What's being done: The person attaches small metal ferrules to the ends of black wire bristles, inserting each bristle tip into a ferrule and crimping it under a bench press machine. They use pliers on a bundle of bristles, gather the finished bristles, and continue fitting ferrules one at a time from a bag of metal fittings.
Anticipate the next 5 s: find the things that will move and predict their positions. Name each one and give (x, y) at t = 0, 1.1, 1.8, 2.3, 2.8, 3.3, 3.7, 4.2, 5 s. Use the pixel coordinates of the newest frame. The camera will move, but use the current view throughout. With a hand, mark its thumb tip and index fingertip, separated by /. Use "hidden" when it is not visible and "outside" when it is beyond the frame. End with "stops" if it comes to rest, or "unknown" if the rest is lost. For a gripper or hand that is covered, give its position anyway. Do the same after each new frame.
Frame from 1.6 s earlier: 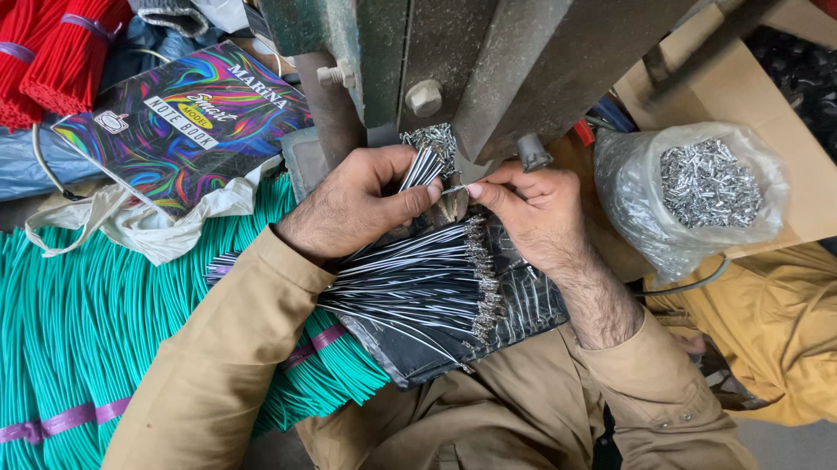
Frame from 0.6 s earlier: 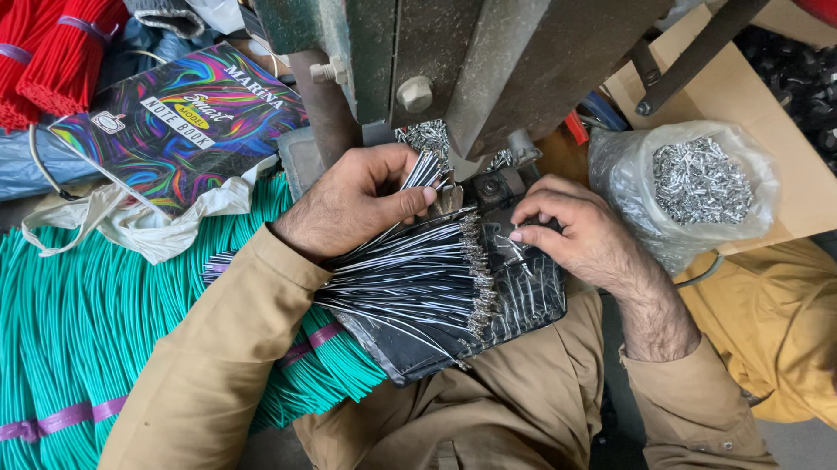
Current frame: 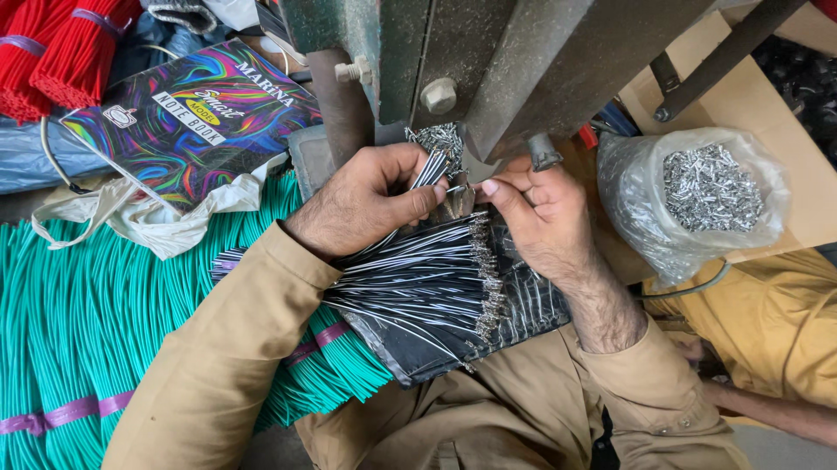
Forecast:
small metal ferrule: hidden (530, 229) (474, 185) (464, 189) hidden hidden hidden hidden hidden
small metal ferrule: hidden hidden hidden hidden hidden (520, 233) (500, 180) (463, 188) hidden
right hand: (491, 186)/(487, 179) (542, 234)/(539, 220) (493, 184)/(486, 175) (479, 188)/(476, 184) (513, 223)/(510, 209) (528, 236)/(529, 228) (514, 185)/(507, 178) (481, 191)/(478, 187) (520, 230)/(517, 222)

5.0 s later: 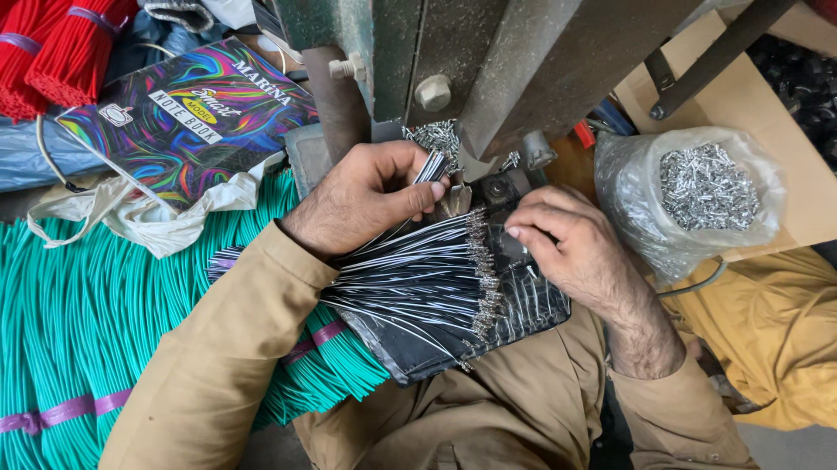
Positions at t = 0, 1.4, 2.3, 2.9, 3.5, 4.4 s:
small metal ferrule: hidden (526, 244) (470, 184) (460, 187) hidden hidden
small metal ferrule: hidden hidden hidden hidden (529, 244) (460, 189)
left hand: (443, 193)/(438, 196) (446, 197)/(439, 195) (440, 192)/(431, 201) (440, 195)/(424, 208) (444, 202)/(434, 205) (442, 193)/(426, 203)
right hand: (517, 229)/(514, 221) (533, 250)/(530, 229) (483, 187)/(478, 184) (476, 191)/(475, 185) (538, 246)/(537, 236) (480, 189)/(477, 184)

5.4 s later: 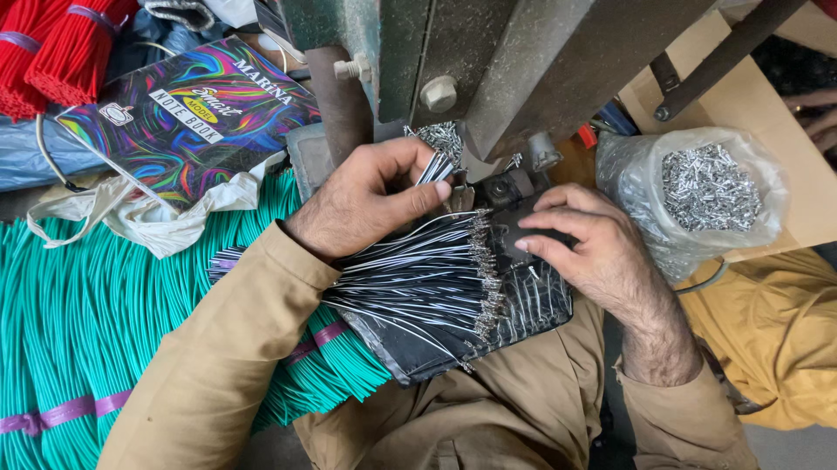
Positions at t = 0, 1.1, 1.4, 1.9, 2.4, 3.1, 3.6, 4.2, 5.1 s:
small metal ferrule: hidden (477, 184) (463, 187) (485, 218) hidden hidden hidden hidden hidden
small metal ferrule: hidden hidden hidden hidden (520, 213) (462, 188) hidden hidden hidden
small metal ferrule: hidden hidden hidden hidden hidden hidden hidden (497, 189) (461, 187)
left hand: (445, 195)/(437, 194) (442, 189)/(435, 196) (443, 191)/(430, 200) (450, 217)/(443, 201) (443, 195)/(435, 182) (442, 194)/(431, 202) (449, 216)/(444, 204) (442, 189)/(431, 200) (442, 192)/(427, 207)
right hand: (525, 246)/(526, 224) (491, 184)/(486, 178) (481, 188)/(480, 185) (503, 224)/(501, 212) (527, 207)/(522, 204) (481, 187)/(478, 183) (515, 228)/(508, 217) (511, 193)/(504, 183) (484, 203)/(478, 190)

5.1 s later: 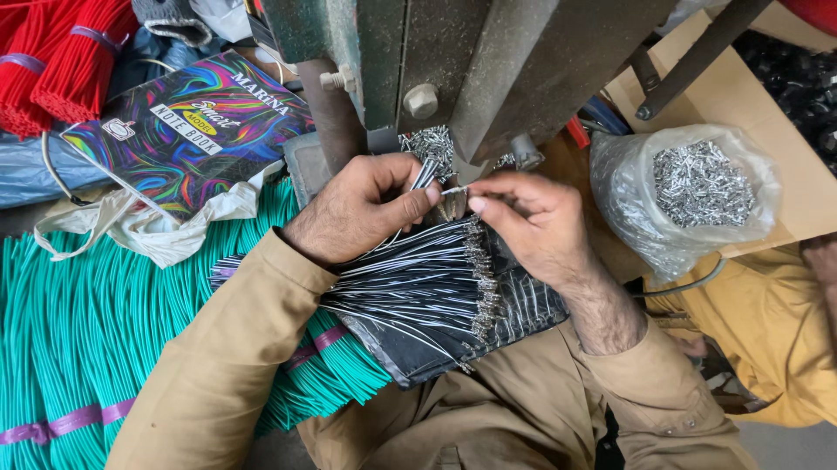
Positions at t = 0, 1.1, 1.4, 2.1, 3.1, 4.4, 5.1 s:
bunch of black and white wire bristles: (424, 176) (451, 254) (445, 242) (442, 191) (434, 177) (434, 178) (438, 183)
small metal ferrule: hidden (603, 206) (521, 243) hidden hidden hidden hidden
small metal ferrule: hidden hidden hidden (517, 251) (466, 191) hidden hidden
left hand: (438, 196)/(424, 211) (440, 267)/(436, 253) (444, 265)/(444, 249) (442, 211)/(443, 207) (443, 197)/(434, 204) (443, 197)/(437, 203) (442, 202)/(435, 195)
right hand: (480, 206)/(474, 193) (614, 212)/(606, 201) (546, 261)/(529, 246) (528, 256)/(528, 242) (483, 191)/(480, 186) (509, 218)/(504, 206) (535, 222)/(524, 207)

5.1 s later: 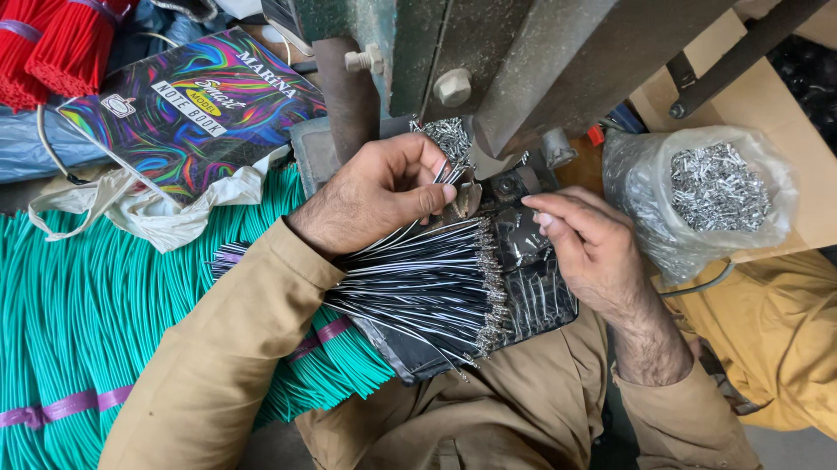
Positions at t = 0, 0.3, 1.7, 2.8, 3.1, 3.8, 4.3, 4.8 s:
small metal ferrule: (538, 217) (500, 184) (471, 185) hidden hidden hidden hidden hidden
small metal ferrule: hidden hidden hidden (523, 191) (483, 183) hidden hidden hidden
right hand: (543, 218)/(533, 203) (515, 190)/(508, 183) (485, 184)/(480, 181) (532, 192)/(529, 181) (497, 187)/(492, 178) (512, 210)/(505, 199) (532, 231)/(533, 219) (534, 243)/(531, 229)

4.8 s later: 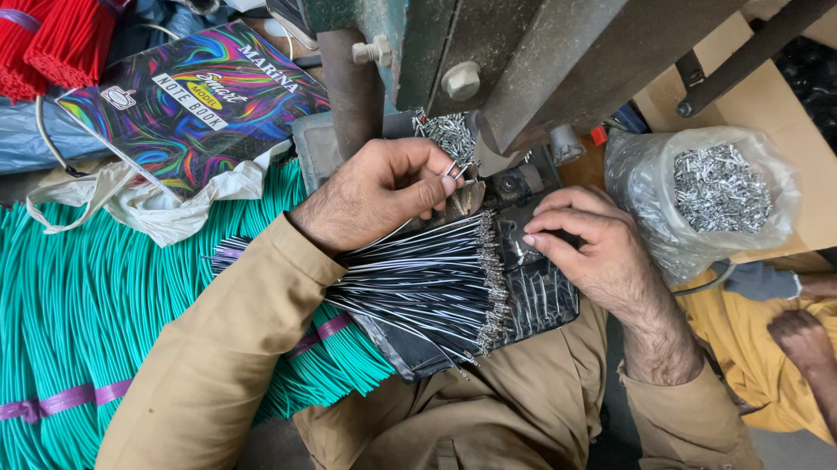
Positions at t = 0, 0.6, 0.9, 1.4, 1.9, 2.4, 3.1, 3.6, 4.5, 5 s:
small metal ferrule: (526, 238) (490, 179) (474, 181) (491, 202) (491, 202) hidden hidden hidden hidden hidden
small metal ferrule: hidden hidden hidden hidden hidden (487, 179) (470, 180) (470, 181) hidden hidden
left hand: (451, 185)/(453, 189) (442, 193)/(446, 188) (440, 195)/(447, 189) (454, 191)/(457, 191) (453, 204)/(447, 202) (456, 188)/(441, 198) (455, 188)/(441, 197) (454, 188)/(440, 195) (455, 204)/(452, 196) (450, 194)/(448, 193)
right hand: (535, 242)/(532, 227) (503, 181)/(500, 176) (492, 182)/(489, 176) (528, 223)/(525, 209) (555, 209)/(535, 197) (498, 182)/(496, 178) (487, 181)/(485, 176) (485, 185)/(484, 181) (518, 252)/(517, 237) (522, 246)/(531, 236)

